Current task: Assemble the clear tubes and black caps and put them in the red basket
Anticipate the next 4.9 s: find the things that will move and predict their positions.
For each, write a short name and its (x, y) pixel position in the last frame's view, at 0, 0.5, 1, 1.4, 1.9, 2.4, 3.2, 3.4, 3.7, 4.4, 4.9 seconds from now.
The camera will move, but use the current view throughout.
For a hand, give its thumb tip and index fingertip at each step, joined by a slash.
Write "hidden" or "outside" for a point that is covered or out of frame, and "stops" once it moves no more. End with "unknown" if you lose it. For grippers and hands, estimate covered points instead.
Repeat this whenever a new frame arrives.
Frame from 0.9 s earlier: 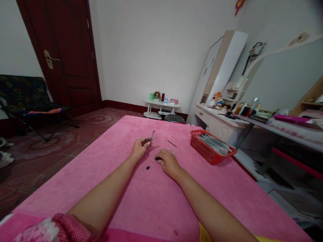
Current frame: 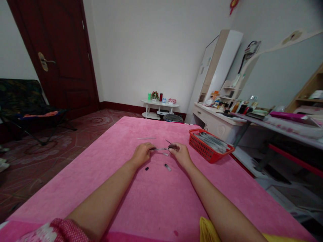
clear pen tube: (159, 149) (159, 150) (159, 150) (158, 150) (158, 149) (158, 150) (146, 139) (147, 140) (144, 139) (152, 143) (153, 144)
small black cap: (169, 148) (168, 149) hidden hidden hidden hidden (142, 129) (140, 131) (135, 131) (140, 133) (141, 139)
clear pen cap: (166, 155) (166, 155) (166, 155) hidden hidden hidden (166, 154) (169, 151) (168, 151) (163, 153) (166, 147)
left hand: (152, 151)/(157, 150) (153, 152)/(158, 151) (154, 152)/(158, 151) (153, 152)/(158, 151) (152, 152)/(158, 151) (152, 152)/(158, 151) (151, 142)/(147, 138) (151, 142)/(144, 133) (148, 140)/(135, 131) (154, 142)/(142, 133) (153, 142)/(147, 140)
right hand: (170, 150)/(168, 148) (170, 151)/(168, 149) (170, 150)/(168, 152) (168, 149)/(168, 151) (168, 148)/(169, 153) (168, 148)/(169, 154) (166, 157)/(162, 151) (168, 152)/(166, 150) (167, 152)/(165, 151) (161, 153)/(161, 152) (166, 148)/(165, 147)

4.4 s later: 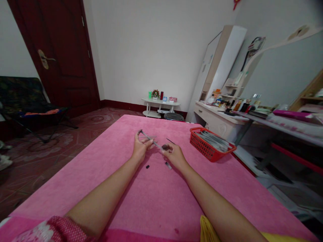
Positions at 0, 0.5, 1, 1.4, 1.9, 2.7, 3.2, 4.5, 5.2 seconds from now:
clear pen tube: (152, 141) (154, 142) (157, 144) (159, 144) (199, 126) hidden hidden hidden hidden
clear pen tube: (148, 137) (148, 137) (148, 137) (148, 137) (148, 137) (148, 137) (149, 136) (154, 141) (160, 145)
small black cap: (141, 131) (142, 137) (143, 142) (145, 142) hidden hidden hidden hidden hidden
clear pen cap: (164, 151) (167, 145) (169, 145) (170, 147) (192, 121) hidden hidden hidden hidden
left hand: (155, 140)/(143, 131) (154, 140)/(148, 138) (157, 144)/(150, 143) (159, 144)/(152, 144) (152, 142)/(150, 135) (156, 148)/(152, 139) (156, 145)/(152, 136) (151, 143)/(153, 142) (154, 146)/(158, 145)
right hand: (162, 151)/(162, 150) (167, 146)/(166, 145) (172, 145)/(168, 145) (171, 144)/(169, 150) (202, 131)/(200, 130) (188, 141)/(185, 138) (178, 151)/(176, 147) (178, 150)/(174, 149) (177, 147)/(173, 147)

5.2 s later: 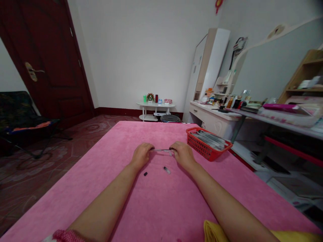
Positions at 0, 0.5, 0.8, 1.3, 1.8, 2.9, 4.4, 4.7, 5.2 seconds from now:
clear pen tube: (155, 150) (146, 142) (143, 140) (143, 140) (152, 146) (159, 152) stops
small black cap: (145, 173) (145, 173) (145, 173) (145, 173) (164, 150) (168, 150) hidden hidden hidden
left hand: (151, 151)/(155, 150) (147, 145)/(150, 143) (146, 143)/(146, 140) (147, 143)/(146, 141) (151, 148)/(155, 146) (155, 153)/(160, 151) stops
right hand: (173, 151)/(169, 150) (172, 151)/(170, 145) (169, 160)/(164, 150) (151, 174)/(141, 173) (164, 155)/(162, 154) (169, 152)/(167, 150) (167, 150)/(168, 154) (167, 150)/(168, 156) (166, 149)/(168, 160)

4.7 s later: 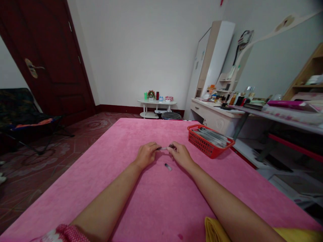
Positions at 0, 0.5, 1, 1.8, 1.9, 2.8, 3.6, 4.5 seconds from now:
clear pen tube: (161, 149) (161, 149) (160, 148) (157, 146) (157, 146) (149, 139) (156, 142) (161, 143)
small black cap: hidden hidden (168, 148) (165, 145) (165, 146) (141, 134) (143, 138) (150, 139)
clear pen cap: hidden hidden hidden (171, 153) (172, 150) (174, 144) (169, 145) (171, 146)
left hand: (158, 150)/(162, 149) (157, 151)/(162, 149) (156, 150)/(161, 148) (155, 149)/(160, 147) (155, 149)/(160, 147) (151, 139)/(149, 138) (156, 139)/(152, 141) (165, 144)/(158, 143)
right hand: (168, 147)/(170, 152) (168, 146)/(169, 156) (170, 145)/(170, 154) (171, 153)/(169, 151) (172, 150)/(171, 149) (173, 144)/(175, 144) (168, 147)/(169, 145) (168, 148)/(169, 149)

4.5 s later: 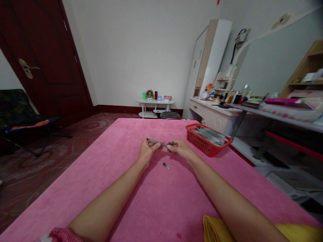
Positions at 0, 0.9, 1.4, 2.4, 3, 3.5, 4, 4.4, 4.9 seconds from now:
clear pen tube: (158, 143) (181, 147) (191, 128) hidden hidden hidden hidden hidden hidden
clear cap with black tip: (166, 166) (172, 154) (175, 159) stops
clear pen cap: (169, 145) (174, 144) (185, 122) hidden hidden hidden hidden hidden hidden
left hand: (162, 143)/(156, 143) (168, 157)/(170, 152) (169, 160)/(174, 159) (170, 160)/(174, 158) (172, 165)/(176, 155) (157, 143)/(156, 141) (160, 147)/(160, 146) (166, 156)/(168, 156) (168, 160)/(169, 161)
right hand: (166, 147)/(167, 148) (188, 151)/(186, 150) (194, 132)/(195, 131) (210, 134)/(206, 131) (204, 136)/(199, 133) (230, 137)/(240, 132) (229, 136)/(237, 132) (181, 147)/(179, 146) (172, 161)/(171, 158)

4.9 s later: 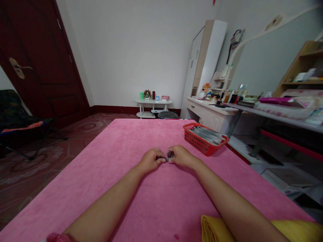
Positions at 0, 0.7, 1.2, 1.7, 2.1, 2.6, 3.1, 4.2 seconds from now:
left hand: (166, 160)/(167, 161) (165, 160)/(167, 159) (167, 158)/(166, 155) (165, 157)/(166, 156) (166, 158)/(169, 155) (166, 158)/(170, 154) (166, 151)/(167, 149) (140, 136)/(160, 142)
right hand: (170, 161)/(169, 158) (171, 152)/(171, 151) (169, 153)/(166, 151) (172, 152)/(171, 150) (178, 147)/(176, 146) (172, 152)/(170, 151) (175, 136)/(168, 146) (181, 133)/(166, 145)

